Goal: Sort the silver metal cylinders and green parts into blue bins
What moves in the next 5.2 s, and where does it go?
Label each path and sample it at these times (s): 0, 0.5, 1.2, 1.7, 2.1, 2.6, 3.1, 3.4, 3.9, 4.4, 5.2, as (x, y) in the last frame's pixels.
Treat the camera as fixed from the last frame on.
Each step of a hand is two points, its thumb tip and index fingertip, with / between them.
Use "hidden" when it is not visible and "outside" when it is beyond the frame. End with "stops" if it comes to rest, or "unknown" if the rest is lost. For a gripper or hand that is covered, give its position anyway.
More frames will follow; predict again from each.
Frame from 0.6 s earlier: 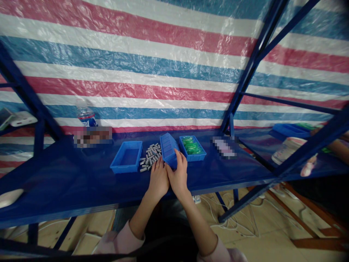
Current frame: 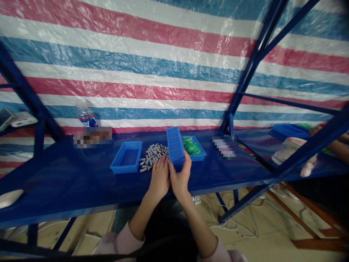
blue plastic bin: (175, 146) (176, 146) (157, 144) (132, 153) (130, 152) (127, 150) stops
left hand: (169, 171)/(170, 158) (171, 166)/(172, 161) (151, 167)/(149, 166) (116, 167)/(114, 162) (117, 164)/(107, 155) (122, 162)/(104, 155) (126, 163)/(102, 157) (133, 162)/(103, 156) (136, 160)/(105, 154) (136, 160)/(103, 155) (145, 160)/(111, 155)
right hand: (173, 162)/(183, 151) (177, 159)/(184, 157) (160, 168)/(165, 157) (141, 185)/(142, 164) (137, 185)/(139, 163) (137, 176)/(138, 159) (139, 177)/(136, 159) (138, 177)/(136, 160) (139, 178)/(135, 161) (156, 165)/(156, 151) (187, 158)/(209, 151)

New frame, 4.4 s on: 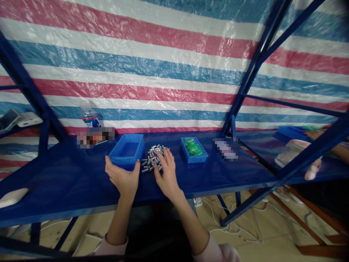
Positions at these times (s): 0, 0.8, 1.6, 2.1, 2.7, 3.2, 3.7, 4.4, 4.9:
bunch of green plastic packets: (193, 148) (193, 148) (190, 150) (188, 149) (187, 149) (189, 149) (188, 149) (189, 151) (186, 152)
left hand: (138, 160)/(106, 155) (147, 161)/(114, 155) (182, 179)/(183, 161) (182, 172)/(188, 158) (181, 175)/(186, 162) (182, 174)/(188, 161) (182, 174)/(187, 162) (183, 174)/(186, 166) (183, 175)/(185, 167)
right hand: (158, 166)/(158, 152) (189, 159)/(211, 152) (191, 164)/(203, 146) (189, 161)/(201, 146) (187, 163)/(199, 147) (194, 156)/(206, 151) (193, 157)/(200, 154) (193, 158)/(204, 152) (192, 160)/(199, 150)

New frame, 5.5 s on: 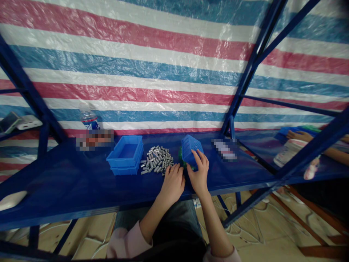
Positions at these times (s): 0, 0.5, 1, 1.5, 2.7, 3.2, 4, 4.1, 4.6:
blue plastic bin: (125, 151) (125, 151) (125, 151) (125, 151) (125, 151) (125, 151) (125, 151) (125, 151) (124, 159)
blue plastic bin: (192, 149) (194, 146) (202, 146) (208, 145) (176, 147) (140, 148) (122, 147) (123, 146) (123, 142)
right hand: (190, 162)/(192, 151) (192, 161)/(195, 151) (197, 160)/(210, 152) (203, 160)/(221, 156) unknown

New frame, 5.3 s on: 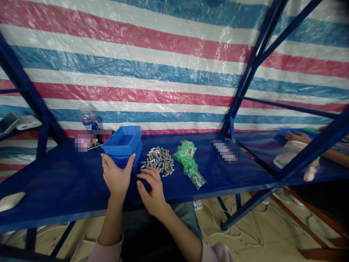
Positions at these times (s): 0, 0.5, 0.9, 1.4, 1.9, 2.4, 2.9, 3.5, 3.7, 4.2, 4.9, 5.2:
blue plastic bin: (123, 157) (128, 152) stops
blue plastic bin: (122, 141) (126, 137) stops
blue plastic bin: (123, 164) (129, 159) (129, 160) stops
left hand: (134, 155)/(101, 153) (134, 151)/(111, 146) (137, 156)/(111, 149) (139, 161)/(115, 154) unknown
right hand: (140, 182)/(137, 176) (139, 183)/(136, 177) (139, 182)/(136, 177) (143, 179)/(139, 176) (158, 176)/(161, 161) (162, 176)/(158, 160) (164, 170)/(159, 162) stops

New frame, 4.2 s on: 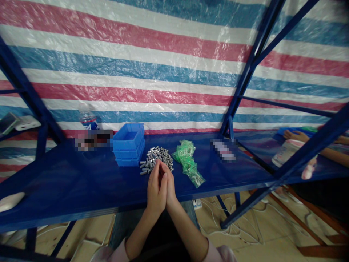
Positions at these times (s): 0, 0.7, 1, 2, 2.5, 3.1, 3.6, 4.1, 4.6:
blue plastic bin: (128, 137) (128, 137) (128, 137) (126, 136) (135, 151) (163, 184) (166, 179) stops
left hand: (163, 174)/(160, 161) (163, 174)/(160, 161) (158, 168)/(155, 159) (133, 139)/(120, 137) (122, 160)/(115, 156) (148, 194)/(145, 180) (153, 193)/(149, 164) stops
right hand: (163, 169)/(157, 163) (163, 169)/(157, 164) (162, 167)/(158, 161) (161, 167)/(158, 161) (179, 170)/(173, 163) (211, 163)/(208, 158) (200, 162)/(199, 159) (191, 170)/(198, 158) (196, 178)/(200, 172)

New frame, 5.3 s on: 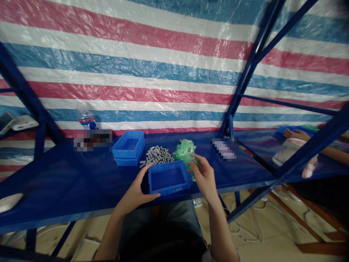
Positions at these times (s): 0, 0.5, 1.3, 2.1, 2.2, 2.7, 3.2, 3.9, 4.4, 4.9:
small green plastic packet: (195, 162) (160, 180) (155, 183) stops
small green plastic packet: hidden (198, 176) (198, 176) (196, 180) (196, 180) (197, 177) (199, 175) (202, 174) (210, 170) (179, 170)
left hand: (158, 192)/(152, 164) (164, 193)/(160, 168) (161, 190)/(157, 179) stops
right hand: (190, 162)/(190, 156) (160, 175)/(161, 174) (159, 181)/(155, 183) (195, 172)/(199, 173) (193, 175)/(198, 175) (194, 172)/(196, 168) (195, 174)/(199, 166) (201, 177)/(198, 169) (213, 169)/(213, 160) (181, 171)/(180, 164)

